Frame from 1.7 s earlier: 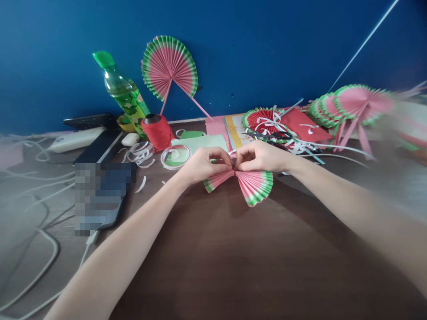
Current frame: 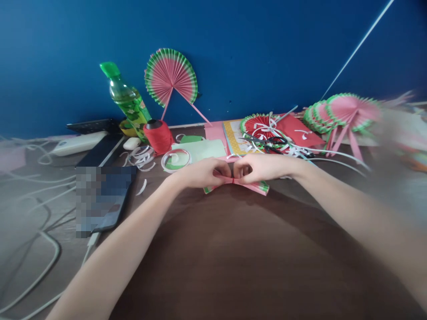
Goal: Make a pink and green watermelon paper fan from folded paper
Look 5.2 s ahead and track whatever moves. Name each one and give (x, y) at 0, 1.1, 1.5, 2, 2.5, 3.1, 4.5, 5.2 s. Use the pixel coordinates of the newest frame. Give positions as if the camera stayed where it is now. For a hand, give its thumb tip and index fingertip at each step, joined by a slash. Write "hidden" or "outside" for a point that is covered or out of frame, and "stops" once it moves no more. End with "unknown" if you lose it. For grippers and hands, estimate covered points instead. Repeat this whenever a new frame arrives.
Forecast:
pink and green pleated paper bow: (233, 181) (231, 177) (230, 175) (219, 172) (223, 183) stops
white double-sided tape roll: (176, 160) (176, 160) (176, 160) (176, 160) (182, 148) (192, 128) (205, 139) (203, 135)
left hand: (224, 183)/(229, 181) (231, 180)/(228, 180) (228, 177)/(226, 178) (210, 169)/(212, 173) unknown
right hand: (243, 184)/(239, 183) (236, 177)/(237, 178) (239, 178)/(229, 173) (238, 169)/(234, 170) (237, 171)/(228, 167) (215, 130)/(205, 115) (216, 125)/(219, 125) (220, 120)/(218, 104)

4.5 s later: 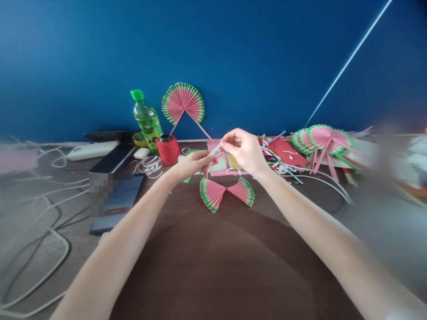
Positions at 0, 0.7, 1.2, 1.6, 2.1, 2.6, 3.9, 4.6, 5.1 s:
white double-sided tape roll: (215, 155) (213, 151) (214, 152) (215, 148) (205, 144) (210, 147) (214, 147) (213, 149) (212, 150)
left hand: (216, 158)/(215, 164) (218, 157)/(218, 153) (219, 155)/(216, 142) (221, 156)/(219, 151) (212, 152)/(212, 157) (213, 149)/(214, 157) (220, 154)/(218, 156) (221, 155)/(219, 156) (218, 152)/(216, 154)
right hand: (221, 144)/(224, 144) (225, 140)/(224, 128) (218, 149)/(220, 148) (220, 149)/(219, 151) (218, 152)/(221, 156) (218, 151)/(220, 155) (216, 147)/(221, 148) (216, 148)/(223, 152) (220, 143)/(224, 147)

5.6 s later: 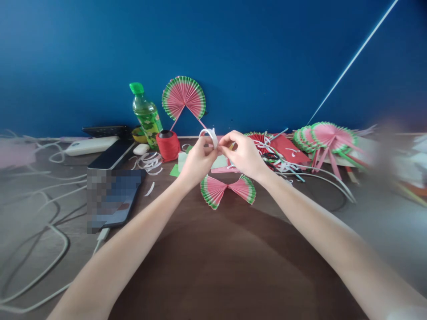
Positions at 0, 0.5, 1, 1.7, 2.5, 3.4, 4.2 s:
white double-sided tape roll: (209, 140) (208, 143) (211, 150) (214, 148) (208, 144) (201, 148) (211, 150)
left hand: (218, 150)/(215, 148) (214, 145)/(212, 149) (210, 140)/(213, 145) (216, 148)/(217, 145) (213, 147)/(214, 138) (202, 138)/(210, 141) (213, 148)/(221, 143)
right hand: (220, 147)/(221, 149) (220, 146)/(222, 151) (219, 144)/(220, 144) (220, 146)/(221, 150) (216, 149)/(217, 151) (213, 151)/(217, 152) (221, 136)/(225, 139)

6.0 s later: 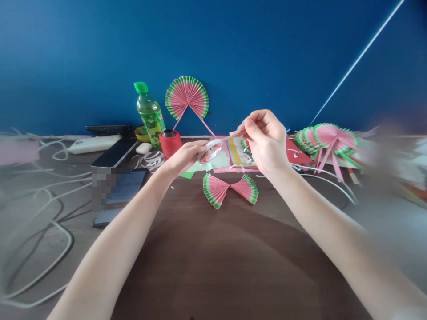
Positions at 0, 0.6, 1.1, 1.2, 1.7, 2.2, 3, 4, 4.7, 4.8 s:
pink and green pleated paper bow: (230, 186) (230, 186) (230, 186) (230, 186) (230, 186) (230, 186) (223, 169) (226, 170) stops
white double-sided tape roll: (211, 151) (210, 149) (210, 150) (211, 150) (214, 147) (195, 162) hidden hidden hidden hidden
strip of double-sided tape: hidden (235, 156) (235, 160) (234, 160) (241, 148) (250, 160) (236, 168) hidden hidden hidden
left hand: (208, 149)/(216, 153) (206, 146)/(217, 144) (207, 146)/(217, 145) (206, 144)/(214, 144) (205, 143)/(213, 143) (205, 170)/(207, 169) (223, 167)/(222, 167) (228, 178)/(231, 172) stops
right hand: (245, 118)/(248, 123) (234, 132)/(238, 135) (232, 138)/(235, 138) (228, 142)/(233, 141) (253, 117)/(257, 121) (253, 122)/(259, 121) (238, 170)/(232, 167) (236, 169)/(233, 166) stops

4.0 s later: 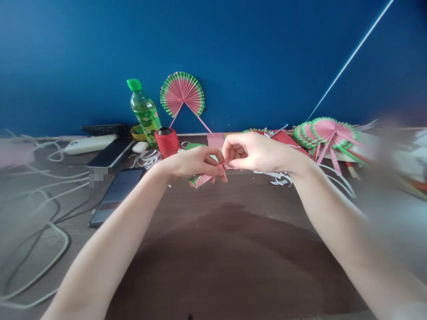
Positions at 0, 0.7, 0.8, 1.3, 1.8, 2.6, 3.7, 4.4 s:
left hand: (223, 174)/(226, 169) (223, 173)/(226, 168) (223, 173)/(226, 168) (223, 174)/(225, 168) (226, 167)/(225, 165) (221, 163)/(218, 163) (219, 167)/(218, 165) (219, 163)/(216, 162)
right hand: (231, 166)/(228, 162) (230, 165)/(228, 161) (230, 166)/(228, 161) (228, 167)/(228, 162) (230, 162)/(230, 158) (231, 156)/(232, 154) (234, 155)/(233, 156) (229, 153)/(238, 150)

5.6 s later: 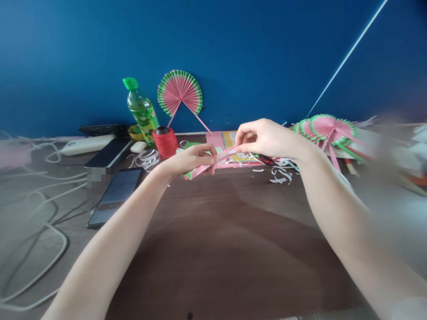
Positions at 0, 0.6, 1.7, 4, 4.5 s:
pink and green pleated paper bow: (215, 160) (216, 165) (209, 170) hidden hidden
left hand: (221, 162)/(216, 164) (220, 169)/(223, 167) (230, 159)/(231, 158) unknown
right hand: (236, 151)/(237, 150) (242, 149)/(240, 149) (236, 153)/(231, 156) (201, 159)/(203, 158) (200, 162)/(207, 162)

